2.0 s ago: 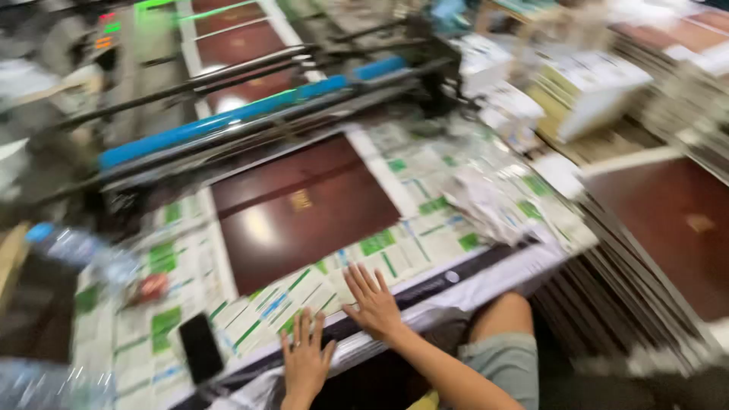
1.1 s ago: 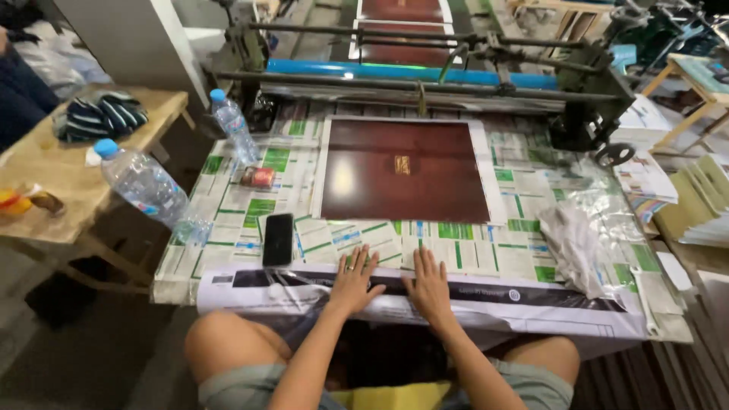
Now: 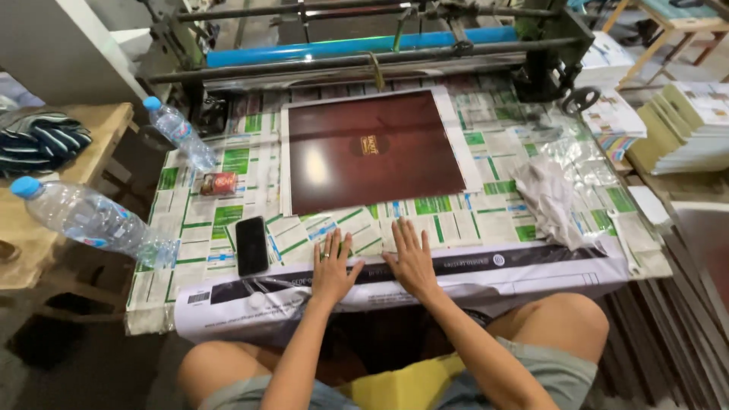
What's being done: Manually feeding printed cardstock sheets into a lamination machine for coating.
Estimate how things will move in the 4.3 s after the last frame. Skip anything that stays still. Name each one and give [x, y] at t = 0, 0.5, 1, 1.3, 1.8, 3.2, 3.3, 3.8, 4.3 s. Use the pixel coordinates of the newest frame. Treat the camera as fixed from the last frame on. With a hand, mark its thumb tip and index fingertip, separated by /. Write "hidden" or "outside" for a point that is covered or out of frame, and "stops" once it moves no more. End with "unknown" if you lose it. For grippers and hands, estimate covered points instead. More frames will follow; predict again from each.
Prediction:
maroon printed sheet with gold logo: [369, 146] [369, 146] [369, 146] [369, 146] [365, 143] [350, 82] [345, 74] outside outside
left hand: [362, 263]/[347, 233] [363, 264]/[343, 233] [363, 258]/[342, 226] [357, 243]/[347, 227] [349, 241]/[340, 224] [355, 243]/[340, 213] [355, 245]/[341, 216] [354, 247]/[351, 241] [362, 257]/[360, 242]
right hand: [384, 253]/[397, 222] [383, 257]/[393, 228] [378, 251]/[387, 220] [390, 214]/[395, 185] [394, 211]/[394, 188] [376, 187]/[383, 159] [374, 203]/[381, 173] [387, 226]/[382, 203] [393, 223]/[384, 210]

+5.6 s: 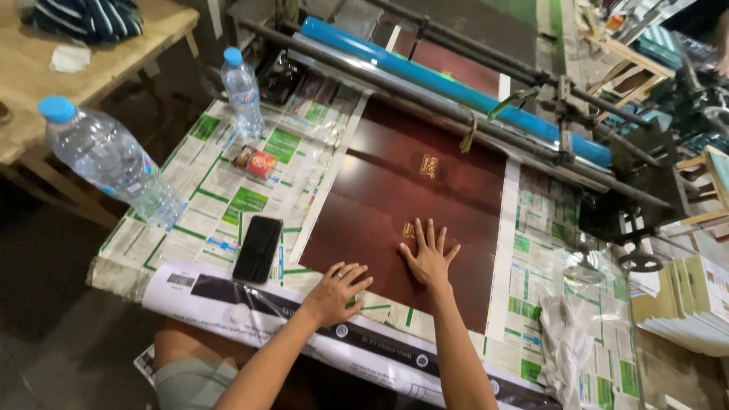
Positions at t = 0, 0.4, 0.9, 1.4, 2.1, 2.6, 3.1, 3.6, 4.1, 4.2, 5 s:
maroon printed sheet with gold logo: [429, 166] [434, 152] [442, 11] stops
maroon printed sheet with gold logo: [409, 231] [409, 231] [415, 243] [414, 249] [427, 222] [433, 180] [440, 155] [437, 67] stops
maroon printed sheet with gold logo: hidden hidden hidden hidden hidden hidden [411, 216] [420, 229] [424, 220] [420, 206] [426, 172]
left hand: [363, 303]/[370, 280] [361, 305]/[369, 283] [366, 310]/[373, 286] [373, 322]/[387, 312] [369, 310]/[371, 290] [367, 305]/[372, 286] [367, 302]/[372, 286] [371, 308]/[377, 277] [371, 300]/[366, 261] stops
right hand: [400, 246]/[419, 220] [390, 251]/[412, 224] [389, 312]/[406, 272] [429, 288]/[419, 271] [399, 288]/[415, 262] [401, 247]/[417, 221] [401, 225]/[422, 201] [395, 297]/[408, 268] [439, 244]/[442, 238] [429, 249]/[430, 249] [406, 247]/[421, 224]

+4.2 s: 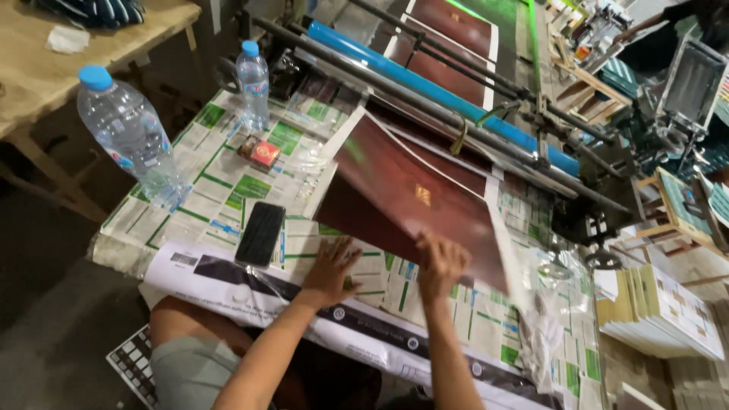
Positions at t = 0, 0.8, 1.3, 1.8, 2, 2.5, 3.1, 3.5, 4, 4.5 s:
maroon printed sheet with gold logo: [423, 195] [426, 166] [438, 144] [459, 70] stops
maroon printed sheet with gold logo: hidden hidden [402, 219] [415, 216] [411, 219] [419, 199] [429, 168] [439, 157] [445, 147] [530, 54]
left hand: [361, 287]/[359, 250] [365, 288]/[363, 251] [365, 287]/[364, 249] [363, 288]/[364, 271] [361, 297]/[370, 275] [365, 289]/[368, 261] stops
right hand: [423, 240]/[423, 241] [395, 243]/[410, 223] [396, 225]/[416, 204] [389, 276]/[402, 242] [409, 261]/[410, 250] [388, 276]/[402, 253] [391, 252]/[407, 231] [393, 245]/[409, 224] [392, 238]/[410, 217] [386, 269]/[400, 245]

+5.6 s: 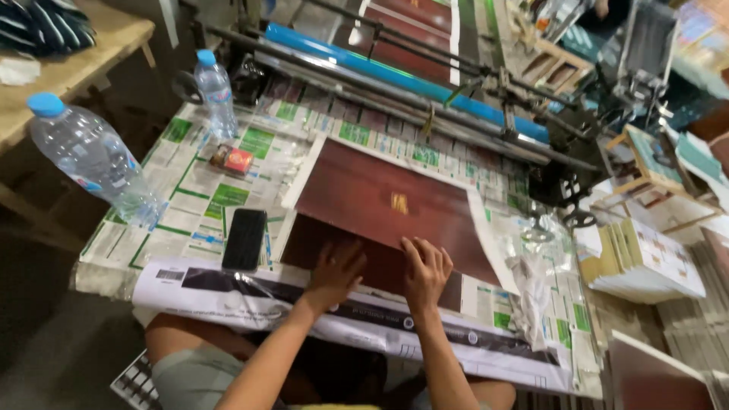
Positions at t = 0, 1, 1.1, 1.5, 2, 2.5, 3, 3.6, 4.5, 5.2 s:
maroon printed sheet with gold logo: [400, 203] [415, 126] [417, 122] [430, 34] stops
maroon printed sheet with gold logo: [376, 264] [376, 264] [376, 264] [376, 264] [395, 209] [382, 184] [397, 154] [402, 130] [420, 52] [420, 52]
maroon printed sheet with gold logo: hidden hidden hidden hidden [385, 214] [385, 214] [385, 214] [385, 214] [385, 214] [405, 184]
left hand: [361, 279]/[364, 257] [357, 280]/[351, 245] [357, 278]/[352, 244] [356, 277]/[350, 246] [351, 278]/[359, 261] [351, 281]/[352, 254] [354, 287]/[354, 256] [355, 284]/[353, 254] stops
right hand: [404, 254]/[402, 240] [378, 217]/[390, 194] [379, 212]/[392, 189] [358, 255]/[379, 218] [403, 247]/[389, 237] [369, 271]/[380, 245] [373, 231]/[387, 208] [376, 203]/[391, 182] [373, 290]/[378, 257] [400, 245]/[404, 233]

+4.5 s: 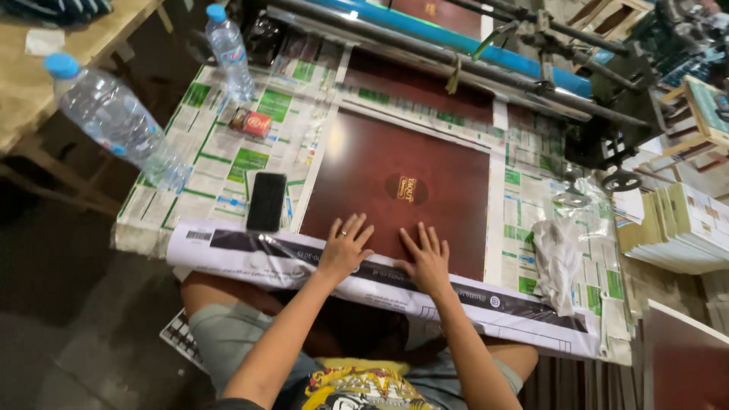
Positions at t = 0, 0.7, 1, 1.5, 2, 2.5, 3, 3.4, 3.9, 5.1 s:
maroon printed sheet with gold logo: [407, 188] [421, 152] [421, 148] [426, 103] [447, 10] stops
maroon printed sheet with gold logo: hidden [408, 184] [408, 184] [408, 184] [408, 184] [408, 184] [421, 173] [417, 165] [423, 137] [436, 8]
left hand: [373, 252]/[370, 227] [371, 255]/[369, 226] [369, 255]/[370, 223] [370, 256]/[369, 224] [370, 254]/[371, 223] [371, 256]/[370, 224] [361, 270]/[365, 245] [361, 263]/[364, 239] stops
right hand: [395, 262]/[399, 229] [420, 217]/[424, 204] [398, 242]/[410, 216] [400, 193]/[415, 167] [397, 199]/[417, 173] [398, 260]/[413, 228] [437, 222]/[433, 213] [397, 252]/[409, 226] [399, 220]/[414, 193] [390, 256]/[402, 217]

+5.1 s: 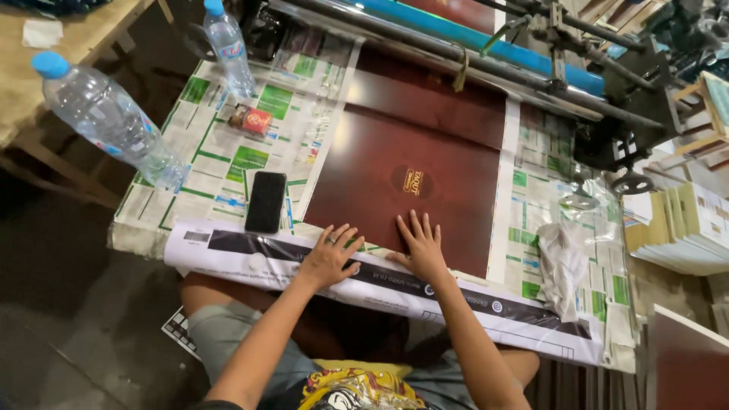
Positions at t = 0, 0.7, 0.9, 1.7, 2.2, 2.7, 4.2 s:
maroon printed sheet with gold logo: [412, 181] [417, 167] [414, 173] [422, 123] [423, 112] [427, 87] hidden
left hand: [358, 265]/[361, 238] [357, 262]/[358, 240] [355, 260]/[357, 240] [357, 257]/[359, 239] [357, 257]/[360, 238] [357, 258]/[358, 239] [510, 313]/[530, 302]
right hand: [386, 257]/[400, 218] [402, 237]/[404, 218] [396, 251]/[410, 224] [401, 193]/[418, 169] [401, 180]/[419, 157] [393, 193]/[411, 168] outside

